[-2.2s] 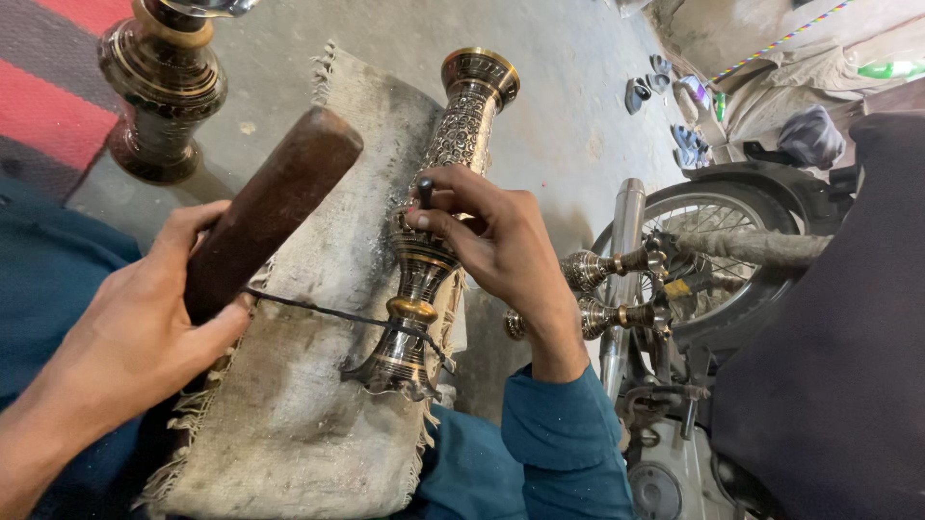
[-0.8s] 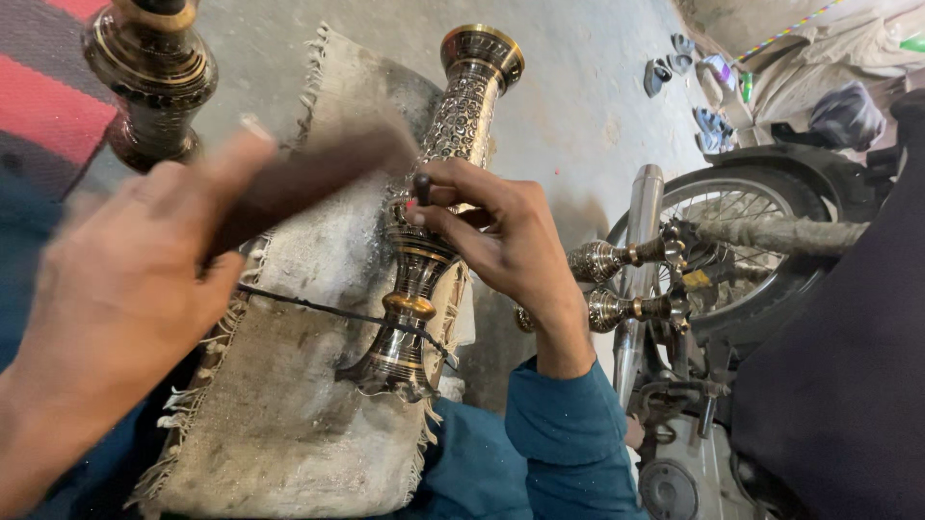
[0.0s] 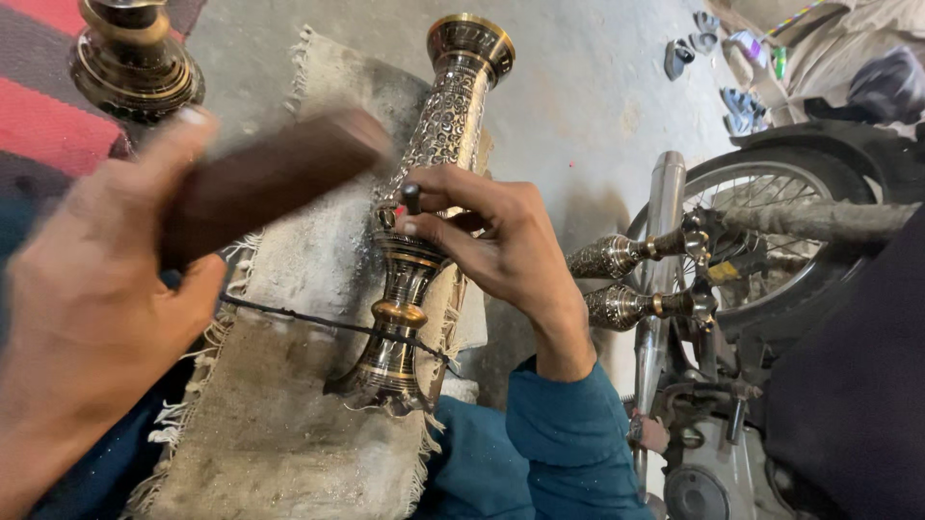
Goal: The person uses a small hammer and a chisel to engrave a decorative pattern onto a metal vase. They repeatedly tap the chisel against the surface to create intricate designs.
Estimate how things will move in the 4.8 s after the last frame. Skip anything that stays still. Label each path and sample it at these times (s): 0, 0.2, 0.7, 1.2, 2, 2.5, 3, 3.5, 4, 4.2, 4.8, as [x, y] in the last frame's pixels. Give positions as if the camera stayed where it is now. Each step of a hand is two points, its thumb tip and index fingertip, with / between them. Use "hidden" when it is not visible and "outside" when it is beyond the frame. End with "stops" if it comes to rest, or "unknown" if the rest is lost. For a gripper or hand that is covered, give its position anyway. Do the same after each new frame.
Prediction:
dark wooden mallet stick: [260, 188] [281, 193] [271, 172] [313, 201] [303, 181] [344, 204] [333, 201] [306, 189] [360, 204] [344, 205] [316, 205]
small metal chisel: [410, 198] [417, 197] [426, 197] [435, 200] [449, 206] [457, 211] [464, 216] [471, 220] [476, 223] [478, 224] [485, 227]
left hand: [222, 246]/[197, 119] [232, 257]/[227, 127] [242, 249]/[227, 117] [236, 241]/[271, 138] [254, 242]/[292, 131] [262, 225]/[331, 144] [252, 234]/[316, 136] [275, 224]/[314, 120] [277, 204]/[363, 137] [246, 218]/[342, 140] [295, 202]/[365, 125]
right hand: [413, 221]/[404, 176] [415, 224]/[408, 178] [429, 225]/[422, 180] [438, 225]/[429, 191] [449, 226]/[443, 189] [454, 230]/[452, 192] [456, 237]/[452, 204] [467, 240]/[467, 206] [466, 240]/[465, 217] [471, 240]/[469, 227] [478, 244]/[478, 219]

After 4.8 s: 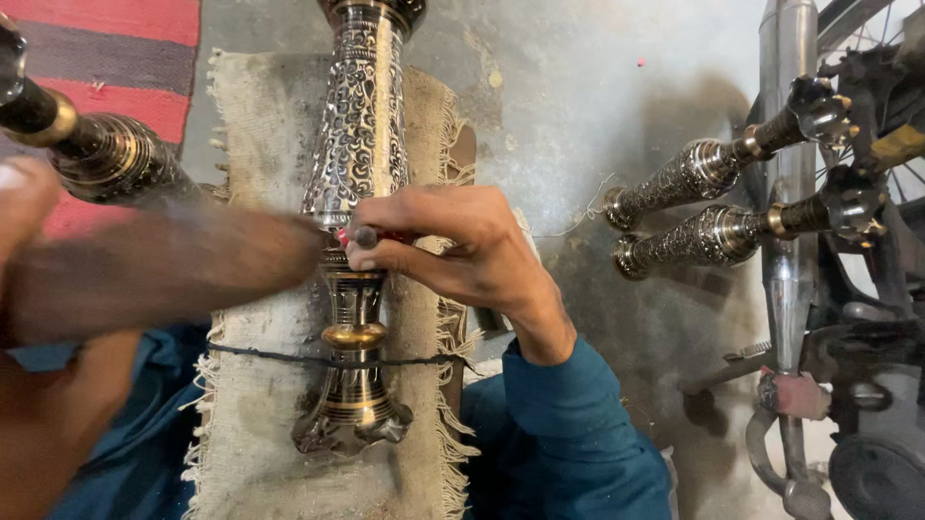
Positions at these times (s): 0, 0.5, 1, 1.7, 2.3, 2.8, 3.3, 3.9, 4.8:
dark wooden mallet stick: [144, 272] [225, 247] [236, 235] [158, 235] [139, 351] [139, 351] [139, 351] [157, 291] [87, 263]
small metal chisel: [364, 237] hidden hidden [512, 199] [490, 272] [414, 280] [216, 234] [201, 241] [208, 245]
left hand: [118, 275]/[96, 180] [117, 276]/[96, 176] [137, 275]/[119, 165] [132, 307]/[110, 191] [294, 435]/[284, 364] [331, 481]/[345, 470] [177, 386]/[157, 350] [147, 391]/[87, 296] [88, 361]/outside
right hand: [362, 259]/[349, 229] [379, 260]/[369, 238] [382, 258]/[374, 239] [489, 210]/[497, 195] [478, 281]/[492, 255] [402, 300]/[401, 268] [234, 265]/[205, 207] [222, 268]/[186, 219] [231, 267]/[188, 228]

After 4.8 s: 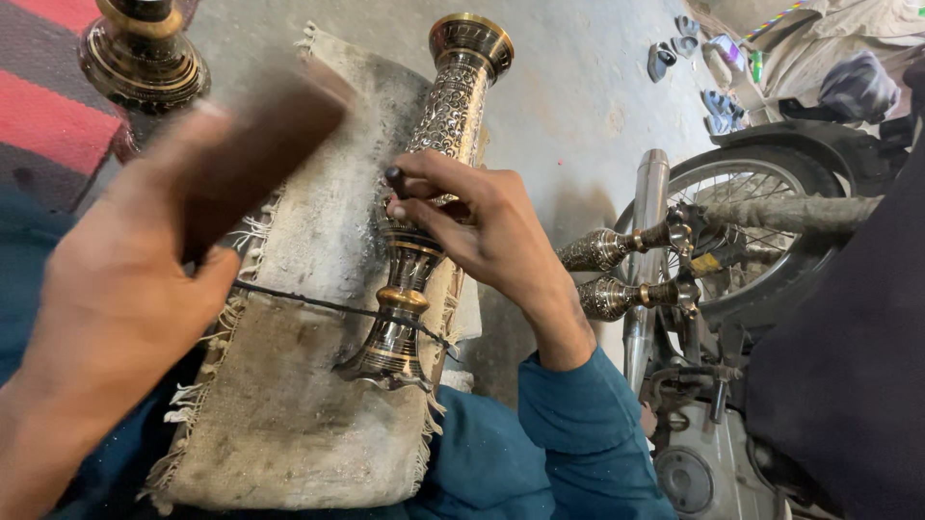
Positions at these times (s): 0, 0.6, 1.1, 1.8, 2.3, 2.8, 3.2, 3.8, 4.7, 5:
dark wooden mallet stick: [253, 166] [276, 171] [263, 151] [268, 147] [318, 186] [316, 180] [325, 180] [306, 154] [309, 162] [340, 180]
small metal chisel: [396, 182] [409, 178] [420, 180] [432, 185] [440, 194] [450, 191] [456, 193] [466, 193] [479, 200] [482, 202]
left hand: [222, 253]/[230, 130] [239, 239]/[227, 109] [238, 241]/[261, 122] [255, 237]/[285, 130] [240, 219]/[304, 134] [237, 226]/[294, 123] [261, 223]/[317, 124] [268, 227]/[342, 121] [275, 205]/[346, 123] [286, 190]/[362, 117]
right hand: [404, 204]/[390, 165] [412, 202]/[400, 162] [421, 208]/[413, 164] [434, 208]/[428, 168] [440, 209]/[430, 169] [447, 211]/[442, 167] [452, 212]/[447, 173] [460, 215]/[458, 180] [468, 217]/[467, 189] [471, 222]/[472, 186]

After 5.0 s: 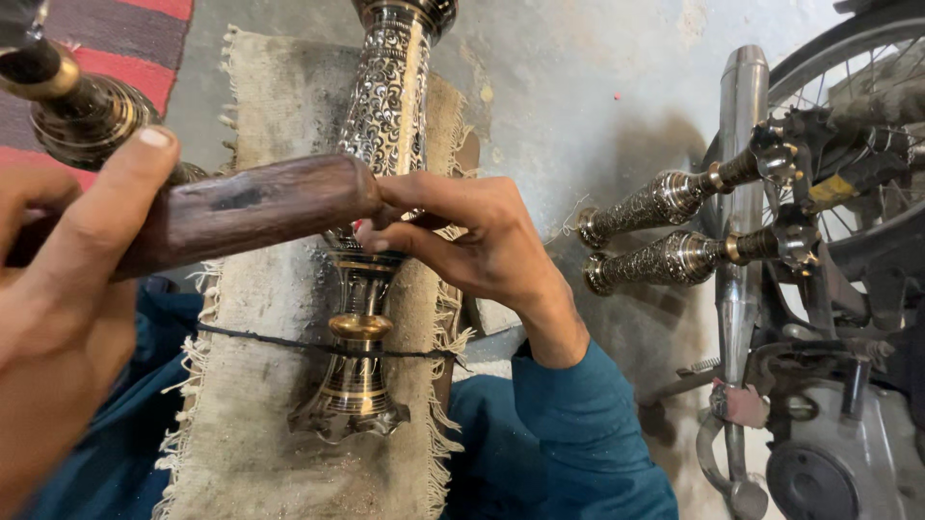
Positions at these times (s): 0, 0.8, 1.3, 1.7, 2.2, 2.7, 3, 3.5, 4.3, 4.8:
dark wooden mallet stick: [217, 217] [161, 217] [179, 201] [192, 222] [231, 210] [278, 211] [274, 222] [148, 231] [64, 347] [64, 347]
small metal chisel: [379, 214] [392, 221] [401, 221] [410, 222] [416, 225] [477, 214] [509, 209] [557, 200] [506, 262] [319, 194]
left hand: [123, 251]/[143, 151] [129, 250]/[157, 145] [127, 227]/[176, 140] [151, 222]/[192, 130] [166, 219]/[199, 120] [178, 214]/[204, 102] [184, 214]/[206, 95] [136, 313]/[123, 224] [386, 454]/[390, 428] [260, 421]/[260, 379]
right hand: [378, 240]/[363, 195] [390, 242]/[380, 202] [398, 243]/[386, 207] [409, 242]/[400, 201] [415, 247]/[407, 214] [423, 244]/[419, 209] [432, 248]/[428, 222] [558, 204]/[567, 183] [494, 259]/[511, 226] [320, 231]/[311, 180]

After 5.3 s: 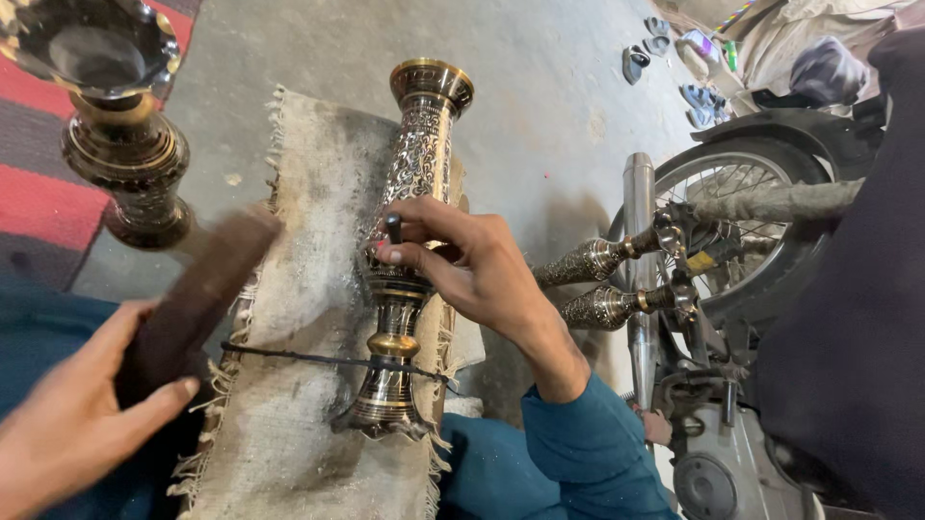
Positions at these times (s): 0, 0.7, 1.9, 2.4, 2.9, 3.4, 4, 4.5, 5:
dark wooden mallet stick: [188, 315] [253, 244] [289, 251] [288, 239] [281, 216] [321, 238] [297, 211] [337, 242] [348, 238]
small metal chisel: [393, 230] [388, 236] [401, 242] [409, 237] [415, 237] [422, 239] [430, 243] [438, 245] [445, 248]
left hand: [201, 385]/[188, 315] [230, 329]/[215, 202] [218, 301]/[240, 198] [225, 297]/[239, 191] [213, 283]/[250, 184] [223, 270]/[275, 178] [246, 261]/[291, 180] [245, 267]/[295, 177] [260, 257]/[315, 176]
right hand: [393, 253]/[384, 210] [393, 256]/[380, 217] [401, 260]/[389, 218] [410, 260]/[404, 216] [417, 258]/[408, 215] [422, 261]/[415, 224] [428, 261]/[421, 226] [433, 265]/[428, 230] [442, 268]/[436, 231]

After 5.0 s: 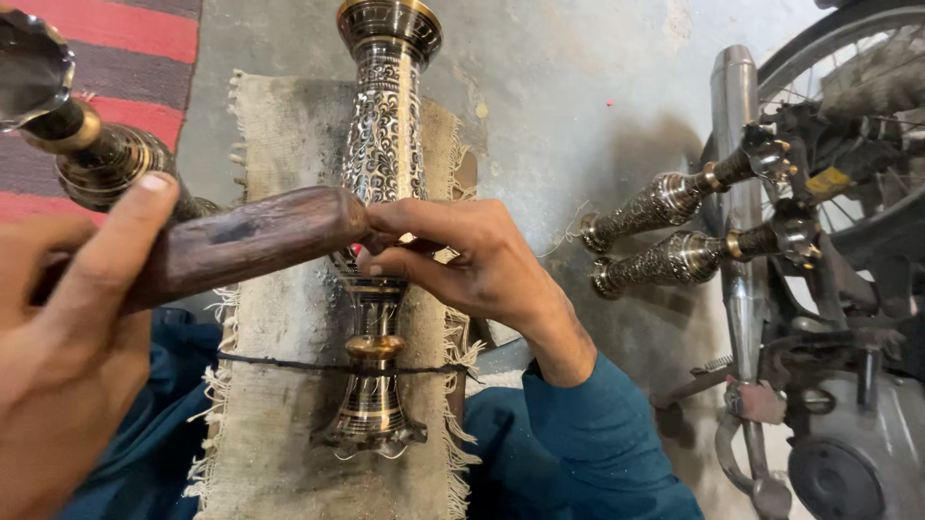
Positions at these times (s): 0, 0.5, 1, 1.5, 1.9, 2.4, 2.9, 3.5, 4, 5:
dark wooden mallet stick: [220, 251] [217, 256] [193, 265] [211, 260] [199, 268] [210, 266] [223, 264] [169, 344] [163, 287] [84, 399]
small metal chisel: [372, 240] [382, 242] [393, 245] [402, 246] [412, 246] [415, 251] [426, 253] [440, 255] [529, 233] [442, 266]
left hand: [141, 284]/[132, 186] [148, 284]/[130, 208] [147, 271]/[152, 187] [153, 276]/[159, 193] [146, 266]/[164, 179] [134, 279]/[157, 197] [132, 274]/[178, 191] [138, 259]/[191, 172] [130, 359]/[136, 262] [366, 472]/[397, 453]
right hand: [371, 266]/[354, 221] [386, 262]/[368, 229] [393, 264]/[377, 232] [402, 266]/[384, 225] [413, 262]/[398, 233] [418, 266]/[403, 238] [423, 269]/[411, 246] [440, 266]/[437, 241] [517, 239]/[529, 219] [434, 284]/[435, 256]

